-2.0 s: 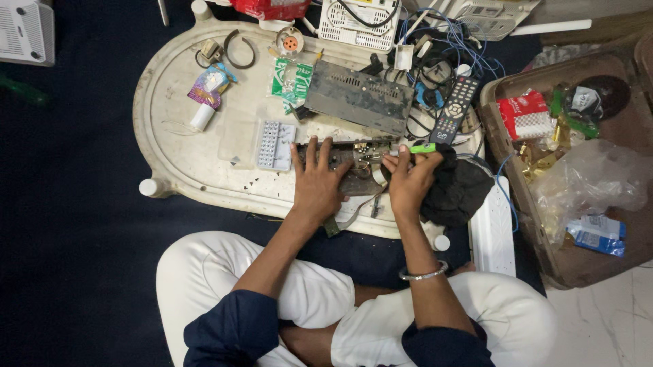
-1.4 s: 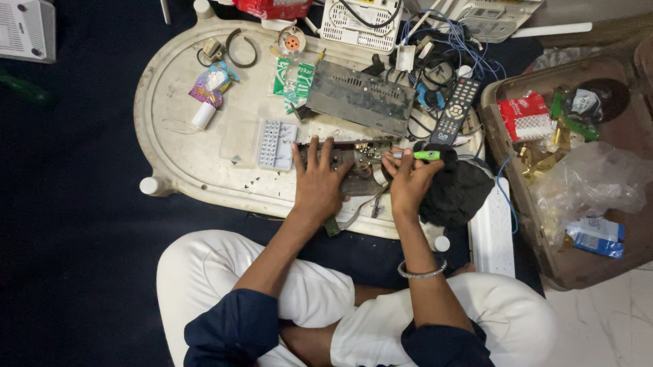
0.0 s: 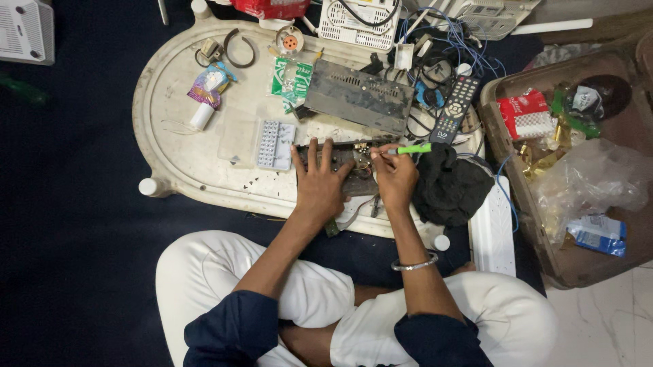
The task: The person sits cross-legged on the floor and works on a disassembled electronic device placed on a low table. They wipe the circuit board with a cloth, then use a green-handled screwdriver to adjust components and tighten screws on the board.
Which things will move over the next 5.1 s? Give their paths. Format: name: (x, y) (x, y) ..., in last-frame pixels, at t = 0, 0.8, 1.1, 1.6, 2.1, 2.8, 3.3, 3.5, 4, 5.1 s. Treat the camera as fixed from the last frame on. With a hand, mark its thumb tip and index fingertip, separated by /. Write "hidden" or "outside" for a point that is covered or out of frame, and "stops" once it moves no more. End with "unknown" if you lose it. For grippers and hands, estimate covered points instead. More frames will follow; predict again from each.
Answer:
green-handled screwdriver: (406, 150) (400, 147) (394, 150) (402, 147) (400, 148) (400, 147) (385, 149) (370, 155) (378, 149) (385, 141)
right hand: (376, 155)/(381, 149) (372, 155)/(374, 151) (365, 159)/(368, 155) (373, 154)/(373, 151) (372, 154)/(376, 153) (370, 154)/(374, 152) (367, 155)/(370, 151) (367, 158)/(364, 152) (368, 155)/(368, 151) (365, 156)/(369, 157)

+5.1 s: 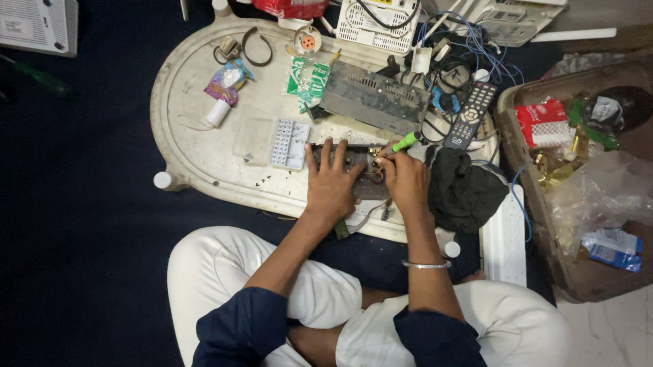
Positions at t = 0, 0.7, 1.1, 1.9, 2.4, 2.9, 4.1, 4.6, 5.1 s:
green-handled screwdriver: (399, 145) (396, 146) (409, 146) (418, 151) (421, 154) (417, 158) (405, 169) (408, 165) (400, 179)
right hand: (378, 159)/(382, 159) (383, 156)/(387, 154) (383, 155)/(391, 155) (388, 152)/(395, 156) (386, 153)/(394, 156) (383, 158)/(391, 160) (379, 160)/(387, 160) (381, 159)/(390, 160) (374, 163)/(383, 163)

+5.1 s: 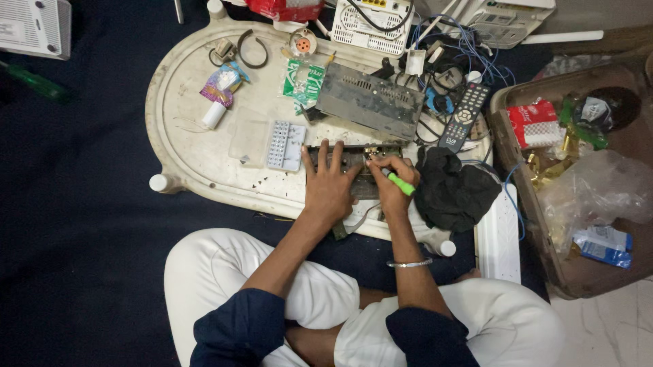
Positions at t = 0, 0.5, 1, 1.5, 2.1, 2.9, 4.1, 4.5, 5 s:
right hand: (370, 164)/(379, 164) (374, 162)/(380, 160) (369, 168)/(378, 166) (374, 169)/(379, 164) (388, 164)/(392, 161) (387, 164)/(392, 162) (386, 163)/(393, 163) (380, 166)/(389, 165) (380, 164)/(387, 164)

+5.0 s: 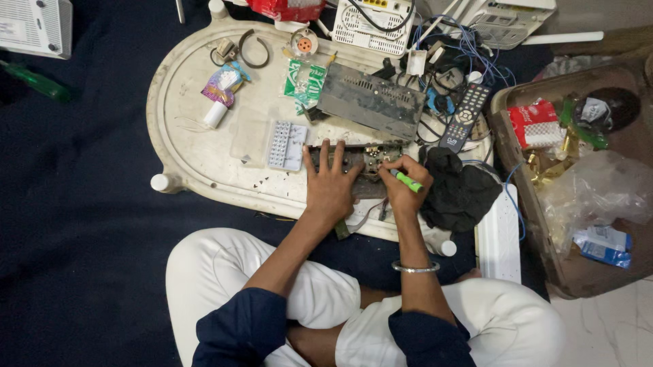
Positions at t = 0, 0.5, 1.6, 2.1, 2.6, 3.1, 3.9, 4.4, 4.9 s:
green-handled screwdriver: (404, 178) (403, 179) (410, 174) (399, 178) (402, 178) (406, 179) (421, 177) stops
right hand: (381, 164)/(388, 164) (383, 166)/(389, 165) (391, 158)/(398, 161) (385, 160)/(394, 163) (385, 165)/(392, 165) (385, 162)/(392, 163) (397, 158)/(406, 165) (391, 158)/(399, 166) (393, 160)/(400, 165)

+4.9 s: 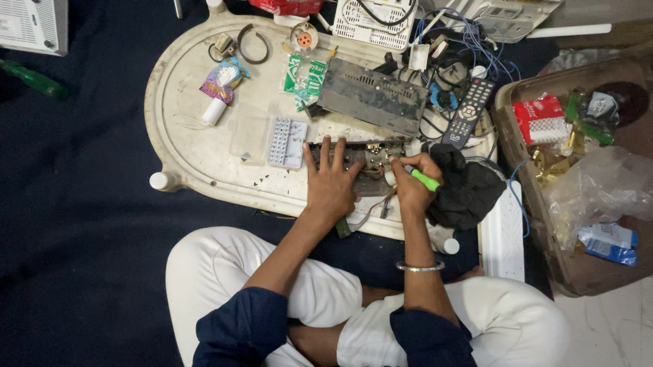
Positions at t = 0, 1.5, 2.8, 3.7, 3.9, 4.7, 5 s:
open device chassis with circuit board: (358, 167) (341, 159) stops
left hand: (355, 200)/(362, 162) (367, 191)/(363, 141) (378, 208)/(364, 146) (376, 209)/(366, 148) (376, 209)/(366, 147) (376, 208)/(355, 148) (377, 207)/(353, 154)
right hand: (394, 158)/(401, 162) (384, 165)/(389, 165) (385, 162)/(391, 164) (387, 161)/(393, 162) (390, 160)/(398, 162) (380, 163)/(388, 166) (383, 163)/(390, 164)

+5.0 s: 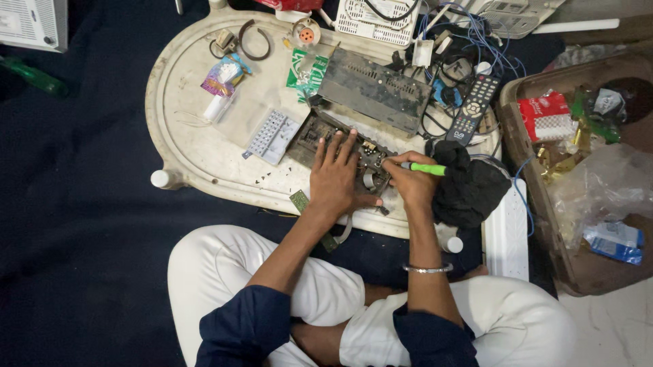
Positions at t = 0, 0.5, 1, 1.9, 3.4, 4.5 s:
green-handled screwdriver: (419, 167) (411, 167) (418, 171) (406, 168) (399, 146) (399, 139)

